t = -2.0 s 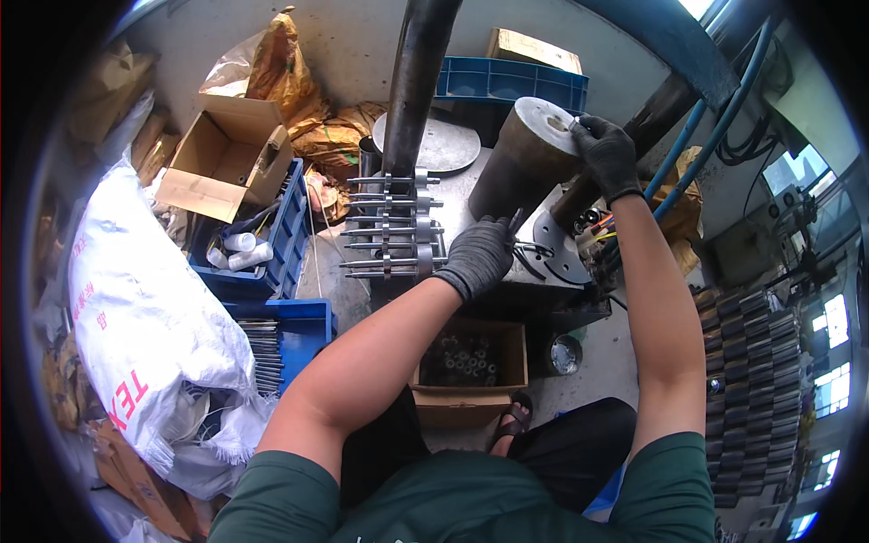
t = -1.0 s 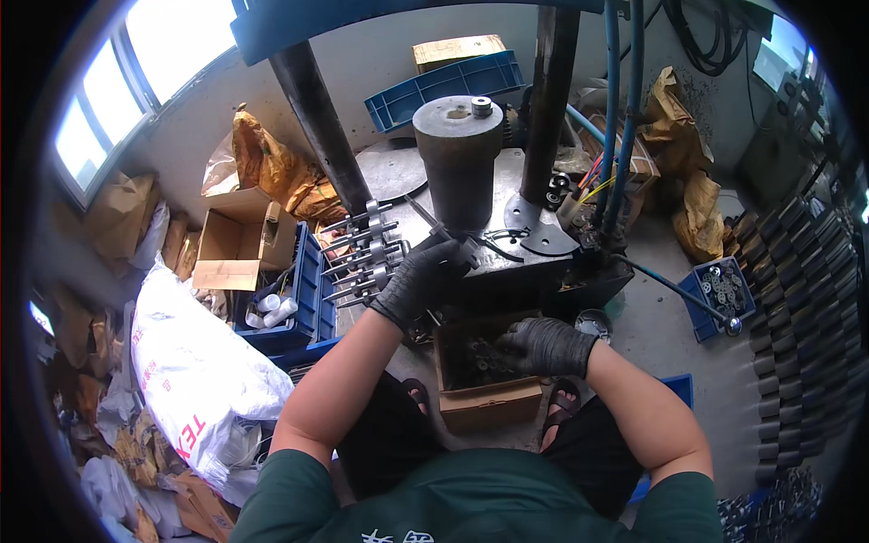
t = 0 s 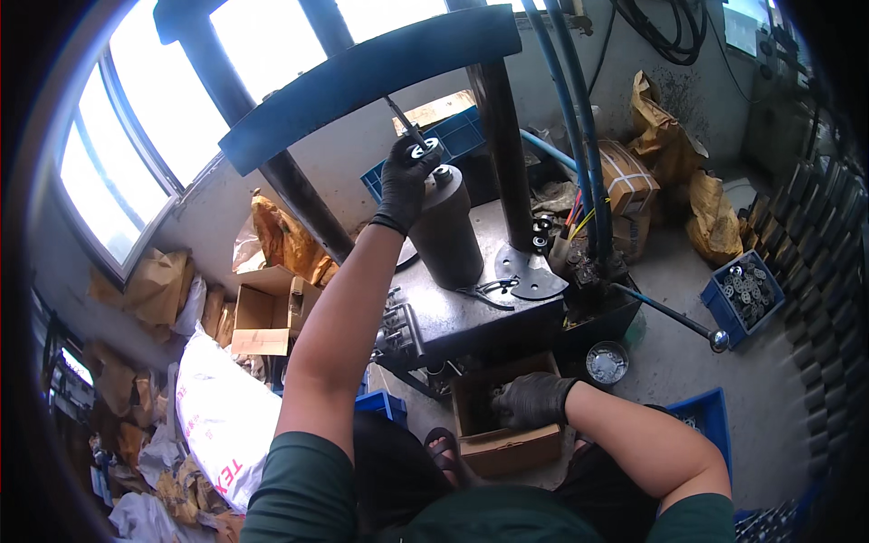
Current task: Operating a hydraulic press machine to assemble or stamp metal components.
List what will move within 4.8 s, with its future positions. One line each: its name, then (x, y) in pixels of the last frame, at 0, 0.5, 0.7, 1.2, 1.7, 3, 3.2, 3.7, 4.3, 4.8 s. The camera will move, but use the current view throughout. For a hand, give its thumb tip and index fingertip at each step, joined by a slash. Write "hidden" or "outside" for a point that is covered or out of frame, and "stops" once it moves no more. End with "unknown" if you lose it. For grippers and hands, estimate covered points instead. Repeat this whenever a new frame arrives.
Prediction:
metal rotor with shaft: (425, 151) (433, 152) (434, 153) (439, 152) stops
blue press lever with ball knob: (667, 311) (667, 311) (667, 311) (654, 314) (654, 331) (660, 250) (667, 269) (654, 322) (656, 321) (663, 306)
left hand: (436, 154)/(423, 136) (449, 154)/(435, 136) (449, 152)/(437, 137) (454, 152)/(436, 137) (456, 154)/(436, 132) (453, 151)/(447, 145) stops
right hand: (509, 422)/(502, 414) (523, 428)/(511, 414) (538, 410)/(527, 389) (674, 376)/(675, 359) (671, 395)/(681, 391) (675, 157)/(672, 141) (687, 209)/(679, 185) (672, 377)/(668, 366) (677, 372)/(672, 360) (695, 302)/(689, 286)

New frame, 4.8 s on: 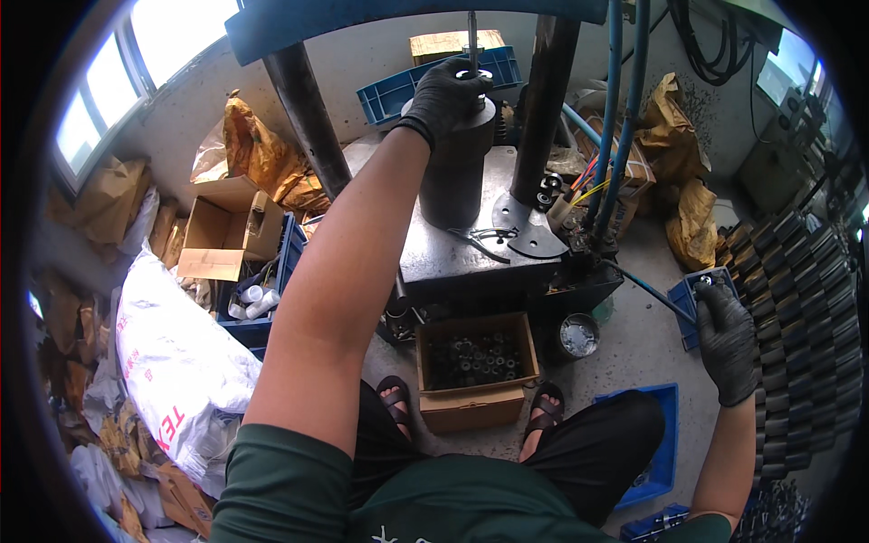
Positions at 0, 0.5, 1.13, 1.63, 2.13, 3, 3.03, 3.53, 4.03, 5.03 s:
metal rotor with shaft: (474, 80) (474, 81) (503, 311) (505, 352) (467, 297) (645, 364) (650, 365) (708, 386) outside outside
blue press lever with ball knob: (660, 295) (665, 220) (666, 294) stops
left hand: (492, 83)/(479, 72) (491, 89)/(482, 74) (503, 327)/(513, 277) (499, 343)/(515, 319) (476, 307)/(480, 282) (509, 337)/(527, 324) (509, 340)/(529, 329) (499, 330)/(515, 321) (490, 360)/(515, 354) (456, 354)/(473, 346)
right hand: (705, 301)/(702, 285) (694, 133)/(695, 124) (604, 362)/(605, 335) (525, 291)/(486, 311) (540, 283)/(513, 280) (524, 291)/(508, 290) (525, 292)/(512, 289) (732, 377)/(725, 374) outside outside

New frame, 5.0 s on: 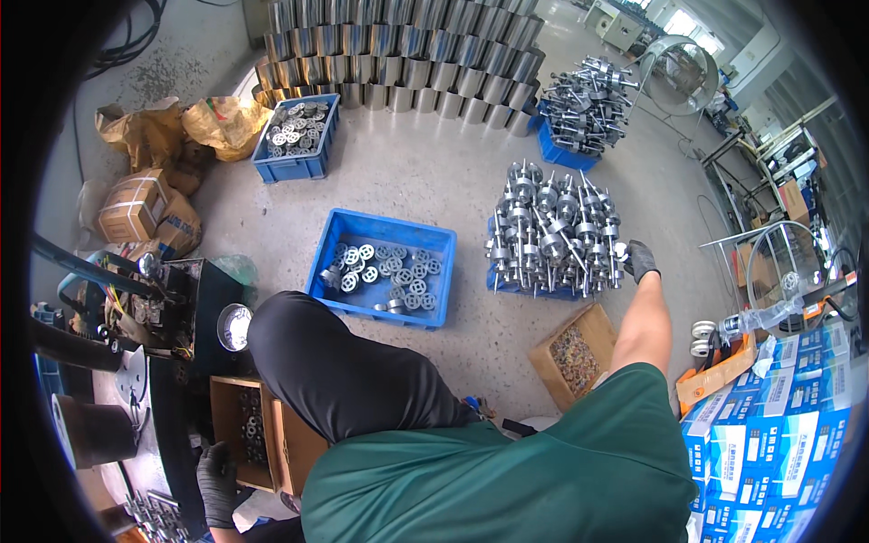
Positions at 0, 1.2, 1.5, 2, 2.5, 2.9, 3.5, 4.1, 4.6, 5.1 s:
metal rotor with shaft: (622, 252) (622, 255) (625, 253) (622, 253) (619, 241) (615, 231) (614, 241) stops
left hand: (229, 465)/(223, 448) (236, 466)/(233, 456) (234, 469)/(232, 458) (237, 469)/(236, 457) (238, 466)/(235, 454) (244, 469)/(241, 460) stops
right hand: (625, 248)/(623, 242) (622, 243)/(617, 257) (632, 236)/(625, 259) (624, 235)/(619, 261) (619, 226)/(612, 237) (620, 219)/(610, 224) (607, 216)/(634, 227) (614, 218)/(624, 229) (624, 245)/(625, 235) (608, 225)/(611, 238)

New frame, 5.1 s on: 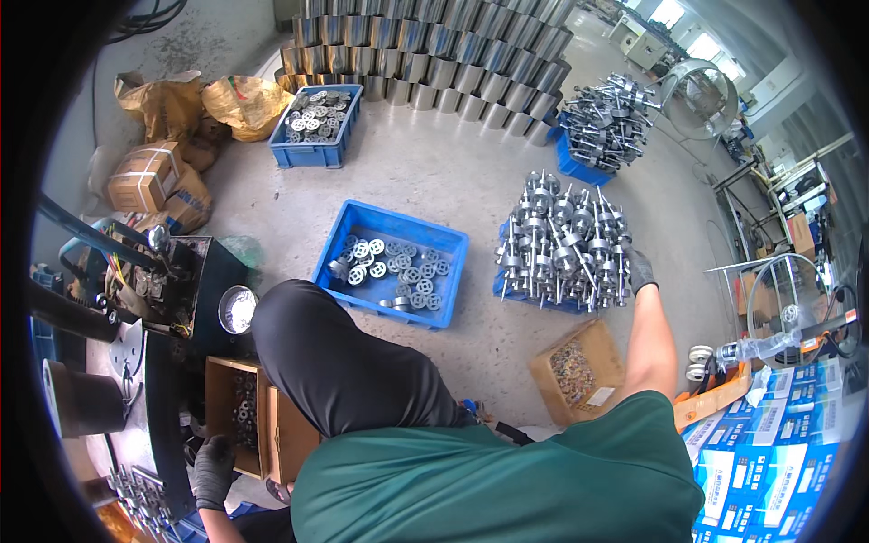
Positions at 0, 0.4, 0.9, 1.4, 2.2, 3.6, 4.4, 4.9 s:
metal rotor with shaft: hidden hidden hidden hidden hidden (170, 516) (158, 516) (131, 468)
left hand: (228, 454)/(229, 446) (229, 449)/(229, 442) (232, 459)/(232, 450) (228, 458)/(229, 455) (231, 459)/(232, 449) (160, 521)/(161, 512) (147, 508)/(139, 487) (131, 468)/(128, 456)
right hand: (619, 243)/(620, 255) (625, 250)/(622, 254) (638, 261)/(636, 266) (625, 257)/(632, 255) (625, 267)/(635, 249) (160, 382)/(151, 396) (219, 395)/(219, 392) (256, 406)/(248, 401)

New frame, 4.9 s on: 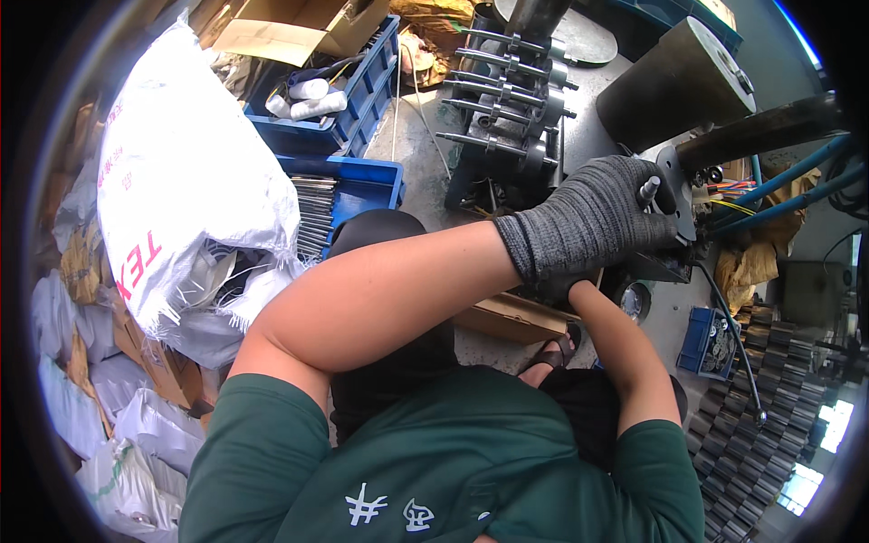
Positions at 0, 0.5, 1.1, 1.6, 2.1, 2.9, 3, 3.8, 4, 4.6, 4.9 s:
metal rotor with shaft: (644, 198) (656, 177) (642, 159) (636, 158) (625, 166) (623, 166) (621, 164) (597, 159) (628, 165) (752, 55) (748, 54)
left hand: (666, 231)/(657, 209) (653, 200)/(655, 176) (637, 175)/(637, 157) (626, 175)/(632, 152) (621, 171)/(623, 161) (620, 173)/(624, 162) (618, 173)/(621, 161) (587, 181)/(592, 159) (622, 181)/(638, 154) (765, 81)/(760, 55) (756, 79)/(756, 51)
right hand: (535, 278)/(537, 262) (510, 286)/(515, 276) (500, 285)/(505, 278) (500, 279)/(506, 270) (598, 286)/(599, 268) (735, 78)/(739, 79) (735, 79)/(740, 81) (612, 280)/(618, 274) (609, 283)/(610, 274) (603, 307)/(587, 288) (600, 345)/(582, 317)

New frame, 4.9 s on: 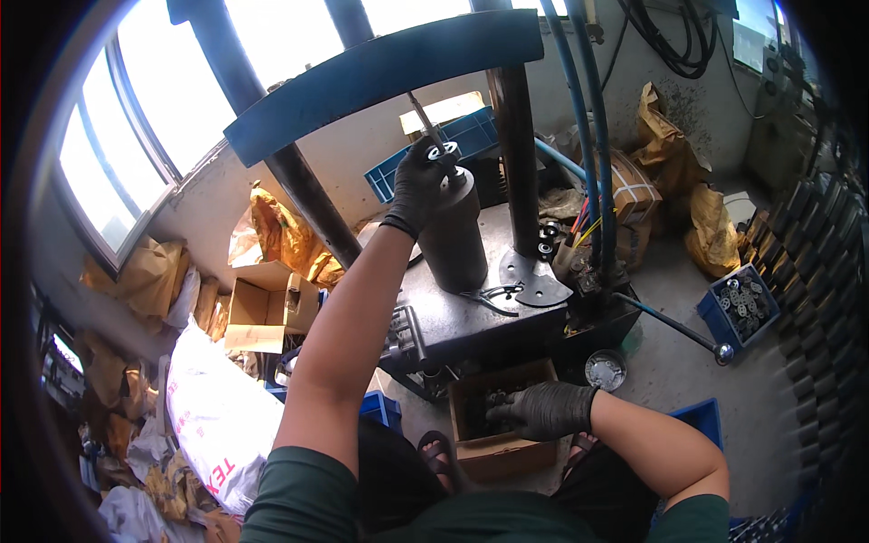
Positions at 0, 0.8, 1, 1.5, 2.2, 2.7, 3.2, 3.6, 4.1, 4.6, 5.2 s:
metal rotor with shaft: (443, 153) (452, 153) (453, 152) (454, 151) (453, 151) (452, 153) (457, 152) (456, 151) (457, 152) (457, 153) (467, 168)
blue press lever with ball knob: (671, 322) (652, 315) (656, 329) (656, 338) (658, 340) (659, 264) (654, 344) (649, 328) (658, 335) (661, 310) (660, 254)
left hand: (460, 162)/(448, 140) (466, 156)/(453, 139) (468, 159)/(454, 141) (466, 158)/(454, 142) (469, 153)/(457, 146) (469, 152)/(461, 147) (467, 149)/(459, 144) (468, 151)/(458, 145) (469, 151)/(459, 147) (471, 153)/(461, 145) (480, 192)/(467, 162)
right hand: (518, 432)/(494, 423) (685, 359)/(678, 342) (679, 390)/(681, 379) (670, 405)/(678, 397) (677, 399)/(672, 389) (684, 171)/(683, 155) (669, 412)/(666, 401) (677, 369)/(672, 353) (677, 392)/(672, 380) (700, 301)/(697, 286) (658, 182)/(665, 158)

